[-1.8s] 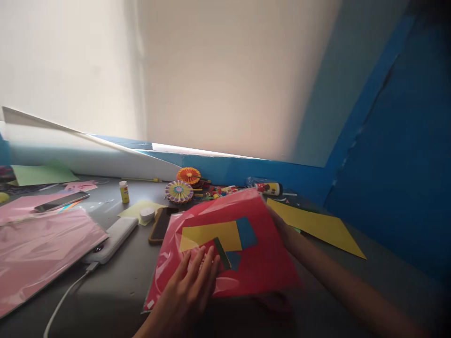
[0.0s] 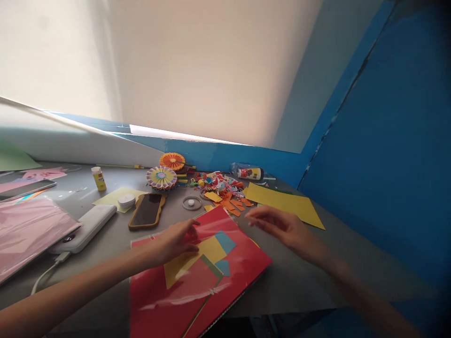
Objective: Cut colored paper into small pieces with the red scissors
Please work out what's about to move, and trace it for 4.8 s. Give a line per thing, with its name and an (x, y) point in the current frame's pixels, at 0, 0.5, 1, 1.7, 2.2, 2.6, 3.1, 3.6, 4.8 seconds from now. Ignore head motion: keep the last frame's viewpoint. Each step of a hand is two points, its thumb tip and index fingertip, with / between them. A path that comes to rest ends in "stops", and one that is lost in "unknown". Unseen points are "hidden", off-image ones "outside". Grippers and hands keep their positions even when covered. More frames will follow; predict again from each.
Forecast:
blue paper piece: (225, 242) (224, 241) (221, 224) (247, 224) (258, 222) stops
small yellow paper strip: (197, 256) (204, 253) (207, 242) (208, 257) (204, 245) (196, 238) (194, 238) (195, 240) (201, 241)
small stack of red and green paper pieces: (196, 286) (197, 288) (202, 284) (201, 283) (204, 270) (203, 263) (208, 252) (210, 252) (216, 265)
left hand: (199, 246)/(202, 231) (194, 267)/(197, 277) (193, 264)/(193, 278) (194, 276)/(201, 273) (191, 273)/(198, 273) (186, 276)/(197, 276) (186, 278)/(199, 275) (190, 282)/(201, 276) (191, 284)/(203, 280)
right hand: (256, 221)/(248, 219) (223, 259)/(214, 239) (218, 222)/(218, 226) (241, 217)/(237, 211) (214, 268)/(227, 268) (208, 270)/(199, 245) (215, 232)/(227, 243) (220, 248)/(207, 235) (219, 251)/(218, 250)

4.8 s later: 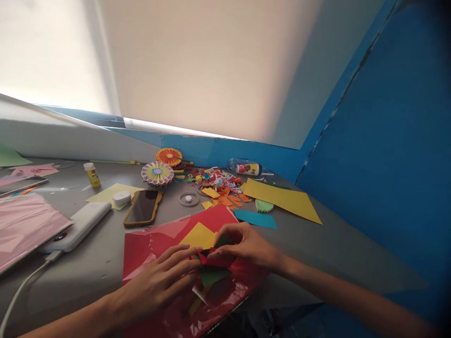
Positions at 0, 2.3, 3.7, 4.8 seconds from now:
red paper pack in plastic sleeve: (194, 272) (55, 201) stops
blue paper piece: (255, 219) (248, 215) (207, 196) (208, 199)
small yellow paper strip: (198, 238) hidden hidden (36, 208)
left hand: (188, 283)/(200, 277) (128, 181)/(128, 177) (203, 196)/(202, 194) (203, 195)/(204, 201)
right hand: (217, 248)/(216, 247) (252, 224)/(248, 201) (211, 196)/(213, 182) (210, 199)/(210, 197)

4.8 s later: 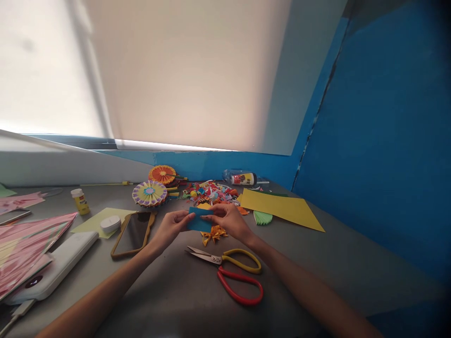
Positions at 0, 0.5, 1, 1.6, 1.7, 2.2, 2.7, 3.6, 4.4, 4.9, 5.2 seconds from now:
blue paper piece: (200, 220) (202, 218) (202, 216) (200, 212) (199, 210) (195, 218) (196, 219) (193, 221) (187, 216) (200, 221) (197, 223)
blue paper square: hidden hidden hidden hidden hidden hidden hidden hidden (220, 202) (230, 204) (235, 205)
left hand: (195, 214)/(198, 220) (197, 218)/(200, 220) (196, 215)/(200, 218) (190, 208)/(195, 203) (192, 208)/(193, 198) (195, 214)/(191, 214) (194, 214)/(196, 214) (190, 210)/(187, 217) (185, 204)/(180, 215) (196, 219)/(197, 215) (194, 211)/(203, 219)
right hand: (203, 218)/(204, 215) (206, 214)/(203, 205) (220, 208)/(203, 207) (215, 203)/(206, 200) (214, 202)/(206, 199) (196, 231)/(192, 199) (204, 211)/(203, 193) (208, 203)/(209, 201) (223, 192)/(226, 198) (218, 199)/(212, 195) (209, 218)/(201, 217)

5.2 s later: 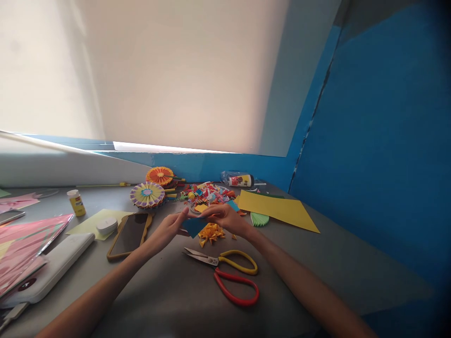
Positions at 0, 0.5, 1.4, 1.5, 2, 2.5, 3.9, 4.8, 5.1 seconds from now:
blue paper piece: (194, 224) (199, 226) (199, 231) (199, 231) (198, 232) (198, 233) (193, 217) (200, 226) (197, 224)
left hand: (191, 212)/(200, 220) (197, 223)/(203, 221) (198, 226)/(206, 228) (198, 227)/(206, 228) (199, 230)/(205, 232) (199, 226)/(202, 231) (193, 220)/(200, 212) (199, 227)/(201, 224) (195, 219)/(195, 223)
right hand: (205, 219)/(198, 219) (206, 215)/(199, 212) (202, 216)/(205, 223) (202, 216)/(206, 225) (202, 218)/(207, 225) (198, 218)/(202, 222) (206, 221)/(189, 209) (200, 215)/(203, 222) (199, 218)/(197, 218)

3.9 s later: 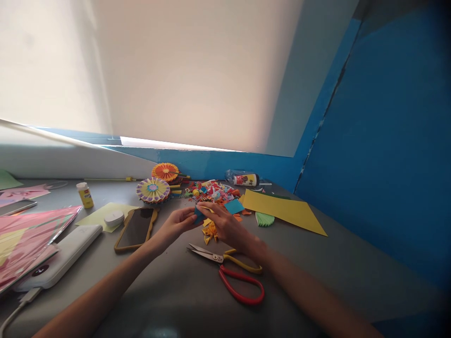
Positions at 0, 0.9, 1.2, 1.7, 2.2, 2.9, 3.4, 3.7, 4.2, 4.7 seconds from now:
blue paper piece: (199, 213) (206, 223) (203, 221) (207, 225) (208, 223) (201, 216) (207, 211) (206, 217) (206, 220) (206, 225)
left hand: (200, 216)/(207, 209) (206, 223)/(208, 220) (202, 216)/(201, 219) (204, 224)/(202, 228) (204, 223)/(203, 229) (200, 214)/(203, 218) (199, 212)/(203, 215) (206, 218)/(208, 224) (204, 223)/(208, 229) (206, 223)/(210, 229)
right hand: (213, 218)/(196, 206) (207, 212)/(210, 219) (206, 215)/(203, 215) (210, 215)/(207, 219) (213, 218)/(203, 218) (213, 224)/(199, 220) (211, 204)/(207, 213) (206, 210)/(208, 218) (206, 212)/(207, 211) (206, 215)/(205, 213)

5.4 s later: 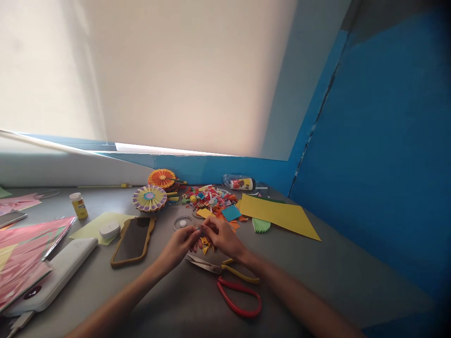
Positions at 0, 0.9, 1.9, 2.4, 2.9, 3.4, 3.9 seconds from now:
blue paper piece: (199, 228) (195, 218) (183, 200) (188, 204) (189, 207) stops
scissors with red and yellow handles: (220, 271) (221, 270) (204, 231) stops
left hand: (204, 230)/(202, 241) (197, 226)/(197, 224) (185, 210)/(184, 206) (189, 214)/(189, 212) (191, 216)/(191, 215) stops
right hand: (201, 224)/(204, 231) (244, 297)/(233, 274) (203, 249)/(197, 238) (199, 256)/(194, 237) (198, 247)/(196, 240) (199, 247)/(199, 247) (197, 250)/(202, 248)

